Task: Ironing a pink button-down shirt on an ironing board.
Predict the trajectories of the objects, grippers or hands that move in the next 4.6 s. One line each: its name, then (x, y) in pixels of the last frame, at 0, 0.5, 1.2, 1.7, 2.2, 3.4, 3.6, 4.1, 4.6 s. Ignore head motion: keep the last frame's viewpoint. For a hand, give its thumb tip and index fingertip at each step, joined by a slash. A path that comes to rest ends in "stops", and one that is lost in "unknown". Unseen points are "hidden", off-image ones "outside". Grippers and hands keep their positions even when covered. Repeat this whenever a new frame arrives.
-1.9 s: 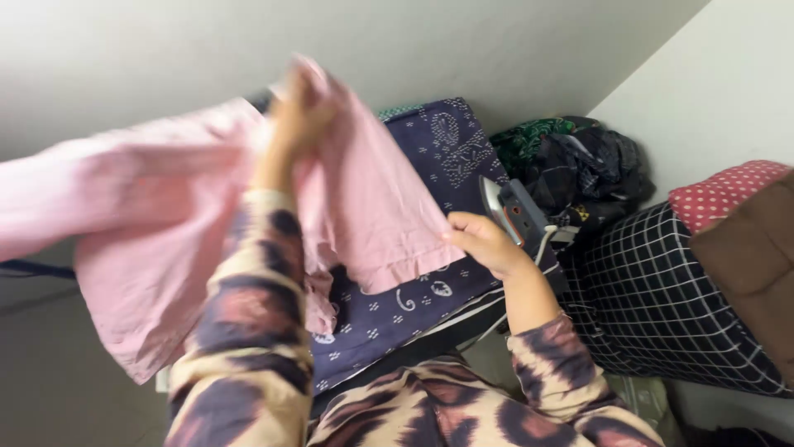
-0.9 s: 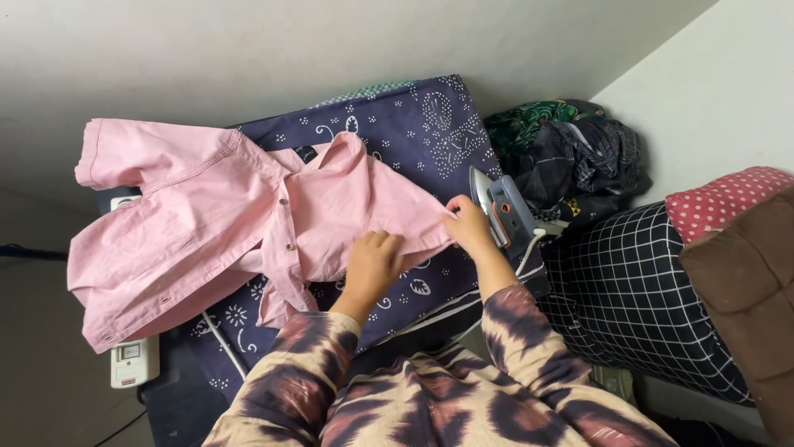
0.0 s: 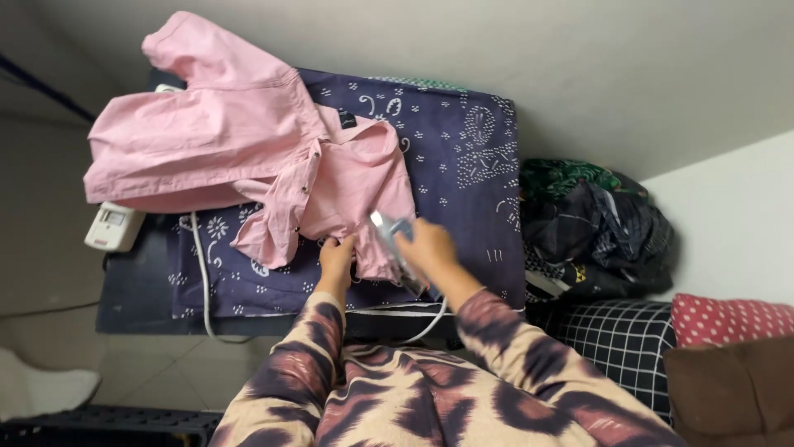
grey corded clothes iron: (401, 251) (401, 257) (406, 263) (386, 274) (361, 259) (371, 209) (337, 243) (387, 216) (463, 233)
left hand: (355, 235)/(346, 239) (361, 268)/(355, 267) (349, 245)/(333, 247) (325, 237)/(322, 239) (315, 234)/(314, 231) (315, 230)/(316, 233) (315, 231)/(316, 232) (321, 233)/(322, 236) (378, 251)/(375, 260)
right hand: (400, 234)/(418, 232) (397, 247)/(411, 234) (407, 265)/(402, 252) (381, 284)/(384, 267) (356, 261)/(369, 245) (386, 187)/(401, 199) (352, 224)/(370, 229) (404, 202)/(422, 207) (438, 196)/(462, 177)

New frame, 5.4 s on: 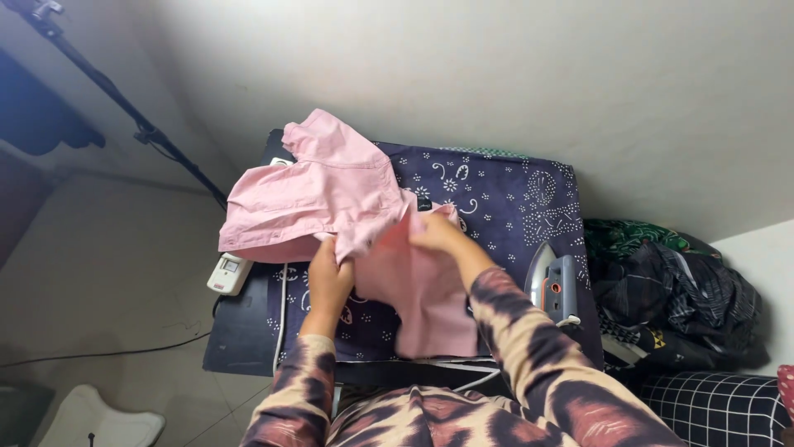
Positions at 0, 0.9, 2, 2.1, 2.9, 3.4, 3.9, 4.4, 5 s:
pink button-down shirt: (354, 221) (416, 233) (417, 239) (420, 206) (418, 235) (416, 236) (424, 235) (424, 233) (451, 242)
left hand: (346, 255)/(344, 242) (296, 191)/(257, 171) (320, 217)/(322, 216) (317, 154)/(316, 148) (395, 367)/(393, 359) (398, 287)/(397, 277) (472, 299)/(474, 268) (468, 268)/(478, 243) (431, 132)/(446, 155)
right hand: (416, 238)/(422, 229) (550, 191)/(578, 161) (512, 241)/(514, 227) (567, 171)/(568, 159) (471, 242)/(506, 236) (488, 257)/(493, 246) (527, 288)/(521, 277) (509, 267)/(502, 246) (625, 168)/(619, 147)

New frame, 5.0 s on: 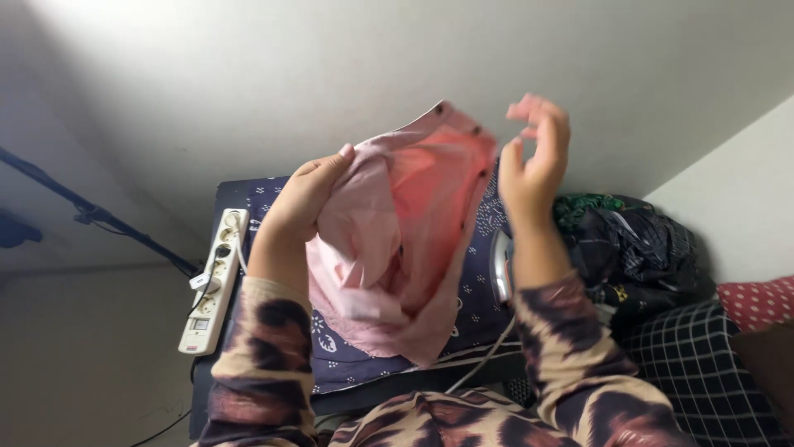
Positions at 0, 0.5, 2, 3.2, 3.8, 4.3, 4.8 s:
pink button-down shirt: (395, 242) (356, 265) (334, 239) (344, 229) (343, 250) (347, 250) (355, 256)
left hand: (352, 151)/(373, 168) (414, 254)/(423, 236) (368, 304)/(356, 279) (310, 280)/(298, 281) (362, 315)/(359, 302) (369, 324)/(366, 306) (377, 348)/(375, 345)
right hand: (517, 147)/(506, 130) (382, 197)/(374, 196) (426, 278)/(427, 279) (458, 222)/(462, 205) (449, 282)/(459, 273) (443, 283)/(443, 285) (455, 314)/(461, 284)

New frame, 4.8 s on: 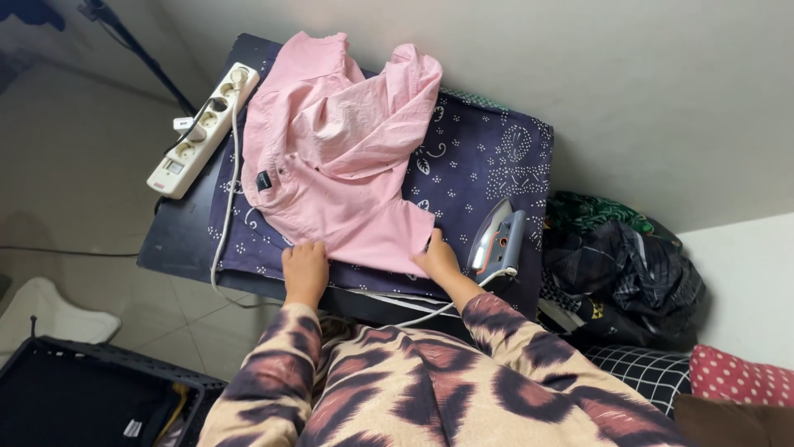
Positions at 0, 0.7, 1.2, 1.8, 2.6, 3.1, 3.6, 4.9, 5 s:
pink button-down shirt: (337, 159) (335, 158) (340, 162) (329, 151) stops
grey corded clothes iron: (498, 243) (488, 235) (384, 265) (336, 225) (316, 217) (316, 236) (311, 203) (325, 231) (353, 231)
left hand: (324, 255)/(323, 251) (402, 274)/(401, 255) (301, 248)/(296, 235) (266, 218)/(258, 220) (256, 207)/(255, 214) (252, 207)/(254, 217) (255, 213)/(254, 218) (291, 256)/(271, 236) (314, 254)/(300, 234)
right hand: (415, 257)/(434, 232) (488, 228)/(512, 209) (366, 261)/(378, 250) (316, 219)/(332, 212) (302, 207)/(320, 200) (304, 226)/(322, 215) (301, 191)/(317, 184) (309, 225)/(322, 213) (338, 224)/(352, 213)

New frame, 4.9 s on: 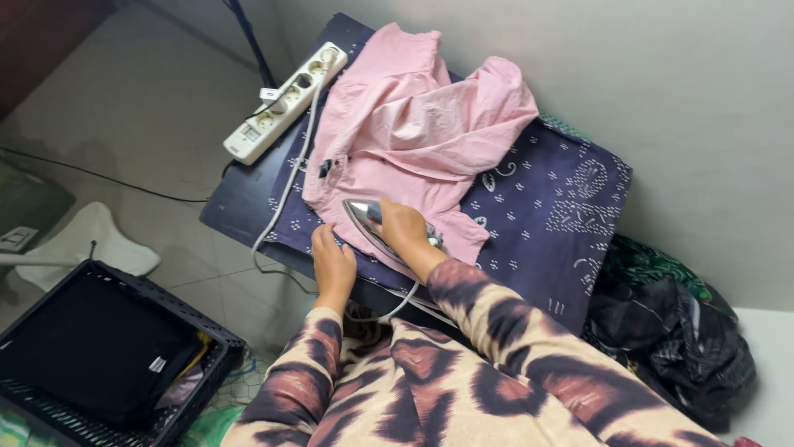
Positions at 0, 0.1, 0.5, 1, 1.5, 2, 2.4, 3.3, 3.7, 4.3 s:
pink button-down shirt: (409, 147) (405, 144) (412, 148) (417, 140) (441, 154) (382, 191) (373, 190) outside (407, 161) (401, 163)
grey corded clothes iron: (385, 228) (412, 235) (497, 262) (563, 265) (576, 268) (576, 268) (576, 268) (576, 268) (576, 268) (568, 268)
left hand: (346, 245)/(332, 222) (367, 247)/(359, 225) (428, 287)/(439, 251) (430, 242)/(432, 236) (328, 183)/(343, 176) (200, 170)/(214, 165) (248, 188)/(236, 178) outside (274, 192)/(292, 188) (456, 278)/(469, 267)
right hand: (370, 219)/(385, 210) (398, 224)/(414, 216) (491, 250)/(512, 252) (561, 244)/(590, 238) (518, 167)/(568, 148) (524, 159)/(534, 148) (461, 206)/(476, 202) outside (525, 265)/(531, 263) (566, 264)/(600, 254)

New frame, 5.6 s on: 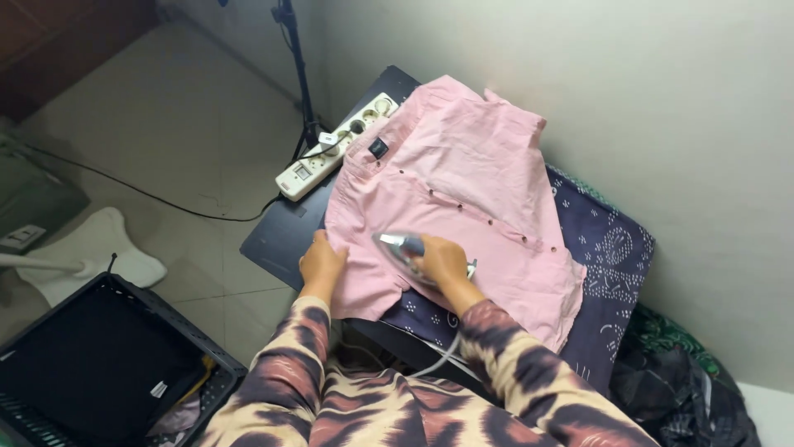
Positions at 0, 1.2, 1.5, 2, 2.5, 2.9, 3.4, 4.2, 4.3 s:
grey corded clothes iron: (418, 258) (467, 258) (454, 242) (490, 266) (509, 292) (524, 293) (555, 291) (569, 332) (575, 326)
left hand: (347, 248)/(324, 237) (392, 251)/(393, 230) (396, 266)/(397, 238) (421, 302)/(426, 281) (445, 309)/(449, 295) (471, 314)/(464, 306) (490, 330)/(487, 322) (510, 344)/(514, 327) (511, 342)/(514, 327)
right hand: (414, 259)/(419, 240) (460, 247)/(478, 256) (450, 229)/(466, 233) (487, 250)/(501, 258) (505, 282)/(519, 289) (522, 282)/(535, 290) (550, 278)/(564, 286) (564, 321)/(576, 331) (569, 315)/(581, 326)

